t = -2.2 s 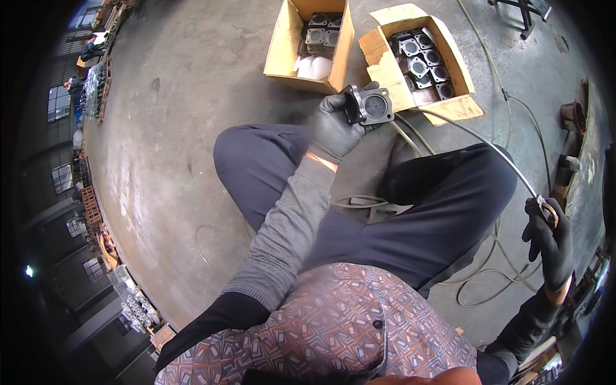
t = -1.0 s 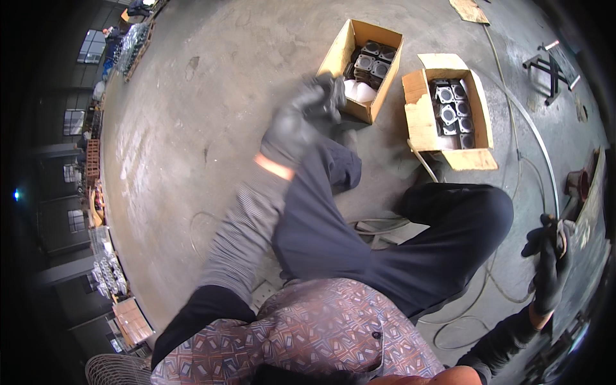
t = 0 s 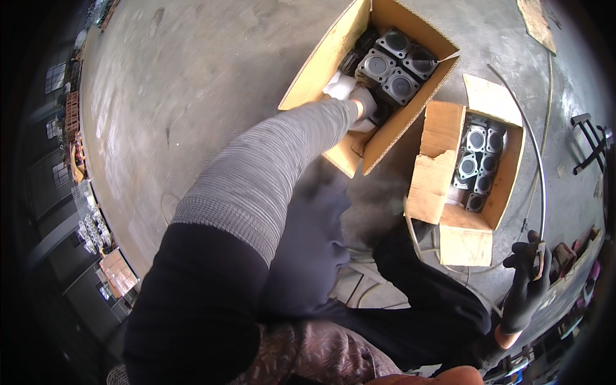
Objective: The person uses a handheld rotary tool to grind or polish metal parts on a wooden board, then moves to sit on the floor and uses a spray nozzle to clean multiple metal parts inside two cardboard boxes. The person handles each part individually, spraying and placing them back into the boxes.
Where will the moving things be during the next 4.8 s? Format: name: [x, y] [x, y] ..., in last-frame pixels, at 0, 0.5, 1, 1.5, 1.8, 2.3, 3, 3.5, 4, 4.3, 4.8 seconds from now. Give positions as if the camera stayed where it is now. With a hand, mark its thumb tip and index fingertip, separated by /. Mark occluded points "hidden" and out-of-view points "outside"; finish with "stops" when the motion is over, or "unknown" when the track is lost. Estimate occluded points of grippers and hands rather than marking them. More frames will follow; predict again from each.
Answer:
air spray gun with long nozzle: [541, 245] [535, 263] [532, 265] [530, 265] [530, 265] [529, 269] [529, 259] [530, 259] [530, 259] [529, 257] [531, 251]
left hand: [368, 108]/[370, 106] [367, 109]/[358, 103] [368, 109]/[361, 100] [366, 118]/[362, 108] [355, 103]/[359, 99] [350, 103]/[355, 99] [367, 97]/[363, 91] [358, 106]/[353, 100] [369, 119]/[368, 109] [366, 117]/[368, 108] [368, 106]/[372, 96]
right hand: [525, 255]/[531, 234] [520, 271]/[528, 249] [515, 276]/[524, 253] [515, 275]/[522, 255] [514, 276]/[521, 255] [513, 278]/[518, 260] [513, 272]/[519, 250] [514, 271]/[519, 249] [514, 272]/[519, 251] [513, 268]/[518, 248] [514, 262]/[518, 243]

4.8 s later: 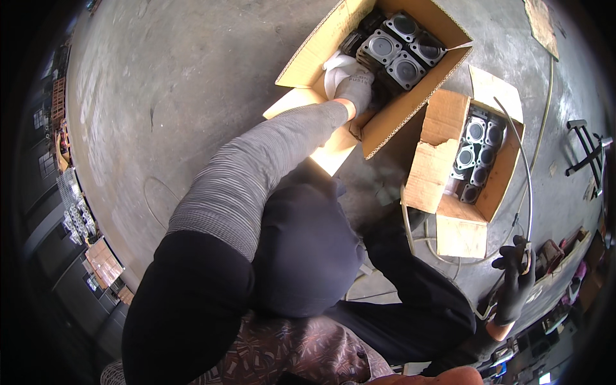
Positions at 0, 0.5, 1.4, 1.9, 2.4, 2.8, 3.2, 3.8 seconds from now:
square flanged metal part: [380, 95] [380, 95] [356, 102] [351, 102] [364, 81] [362, 91] [371, 96] [373, 93]
left hand: [365, 89]/[370, 80] [360, 89]/[357, 90] [355, 97]/[360, 92] [341, 95]/[345, 93] [361, 82]/[364, 75] [355, 84]/[357, 75] [360, 86]/[358, 82] [364, 97]/[359, 87]

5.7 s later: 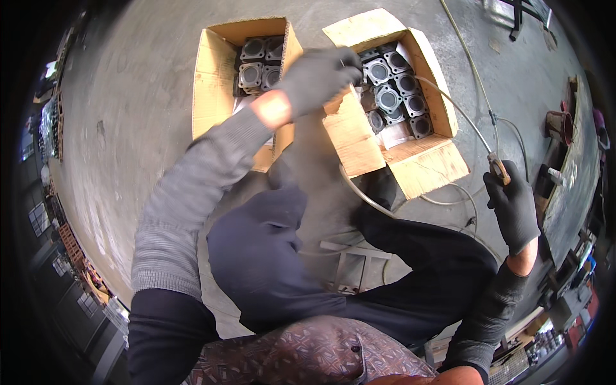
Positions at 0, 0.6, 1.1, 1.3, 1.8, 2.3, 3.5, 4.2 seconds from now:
air spray gun with long nozzle: [494, 160] [493, 162] [517, 227] [529, 267] [535, 293] [502, 284] [494, 132] [488, 134]
square flanged metal part: [388, 98] [387, 104] [394, 107] [380, 116] [363, 139] [357, 139] [287, 103] [291, 105]
left hand: [334, 71]/[332, 64] [380, 105]/[380, 100] [388, 91]/[394, 94] [377, 97]/[389, 98] [357, 111]/[373, 115] [351, 108]/[373, 116] [276, 114]/[276, 111] [287, 112]/[280, 108]
right hand: [490, 179]/[493, 169] [491, 185]/[494, 175] [517, 245]/[514, 227] [523, 281]/[522, 263] [514, 303]/[514, 288] [519, 298]/[515, 286] [484, 156]/[479, 133] [476, 154]/[473, 135]

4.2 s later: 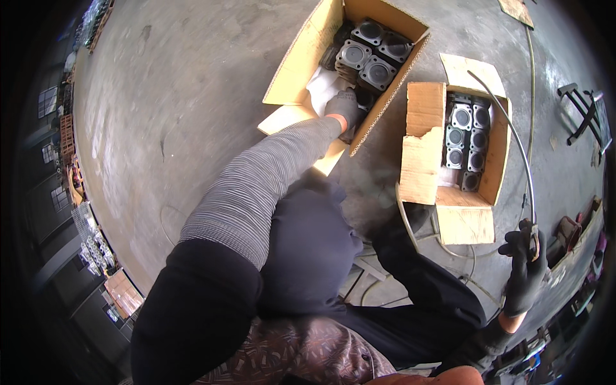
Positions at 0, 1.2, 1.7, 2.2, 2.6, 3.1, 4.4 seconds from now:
air spray gun with long nozzle: [534, 228] [519, 244] [520, 246] [523, 246] [524, 247] [523, 288] [553, 303]
square flanged metal part: [454, 158] [454, 158] [454, 158] [448, 153] [439, 158] [478, 176] [343, 68]
left hand: [358, 105]/[351, 96] [432, 132]/[430, 129] [432, 143]/[432, 143] [436, 147]/[431, 135] [434, 147]/[429, 135] [460, 157]/[472, 143] [358, 52]/[363, 26]
right hand: [519, 239]/[523, 222] [511, 261]/[514, 257] [512, 267]/[517, 259] [514, 263]/[518, 257] [515, 265]/[519, 257] [511, 296]/[512, 285] [534, 314]/[544, 296]

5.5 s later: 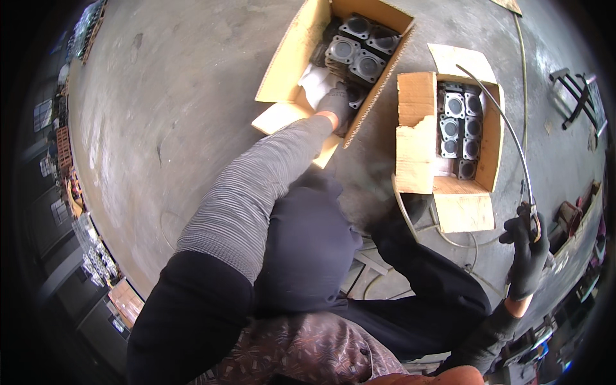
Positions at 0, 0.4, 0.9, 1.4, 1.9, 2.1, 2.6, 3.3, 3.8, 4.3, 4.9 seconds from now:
air spray gun with long nozzle: [533, 210] [536, 223] [521, 229] [527, 233] [527, 232] [530, 248] [524, 332] [496, 352] [540, 296] [540, 223] [534, 227]
square flanged metal part: [454, 105] [454, 105] [450, 100] [439, 100] [442, 142] [458, 150] [431, 178] [413, 201] [359, 94] [350, 93] [351, 94]
left hand: [346, 105]/[339, 89] [347, 68]/[341, 63] [452, 108]/[451, 97] [446, 124]/[447, 106] [450, 155]/[447, 143] [463, 145]/[461, 142] [435, 163]/[444, 164] [412, 176]/[426, 188] [360, 77]/[380, 70] [338, 92]/[341, 86] [355, 99]/[340, 85]
right hand: [520, 221]/[521, 205] [525, 236]/[526, 226] [513, 245]/[514, 241] [519, 245]/[519, 242] [518, 246]/[518, 240] [521, 262]/[521, 256] [504, 334]/[503, 327] [491, 357]/[493, 347] [523, 309]/[532, 291] [527, 236]/[526, 223] [520, 236]/[520, 222]

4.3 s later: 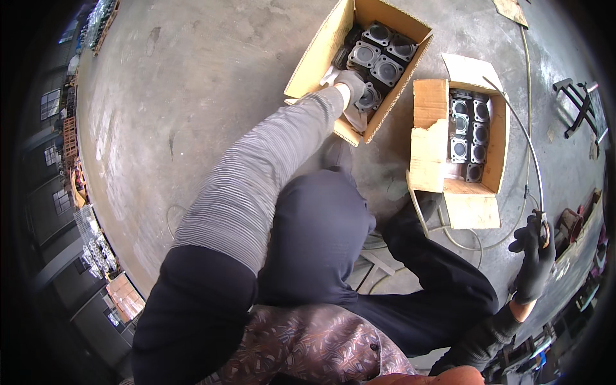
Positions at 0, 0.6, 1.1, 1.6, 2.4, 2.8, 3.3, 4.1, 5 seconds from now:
air spray gun with long nozzle: [543, 217] [538, 221] [535, 221] [524, 234] [522, 241] [523, 242] [527, 248] [513, 325] [528, 224]
square flanged metal part: [460, 124] [460, 124] [460, 124] [460, 124] [460, 124] [457, 124] [461, 132] [436, 191] [351, 70]
left hand: [355, 95]/[357, 89] [372, 102]/[358, 88] [370, 94]/[368, 90] [438, 85]/[441, 76] [456, 117]/[457, 107] [455, 124]/[456, 111] [460, 135]/[460, 130] [430, 162]/[447, 167] [350, 72]/[352, 62]
right hand: [531, 229]/[531, 217] [525, 229]/[525, 217] [523, 229]/[523, 218] [518, 243]/[518, 241] [516, 252]/[516, 248] [515, 254]/[516, 250] [518, 256]/[520, 246] [497, 329]/[495, 326] [515, 235]/[517, 224]

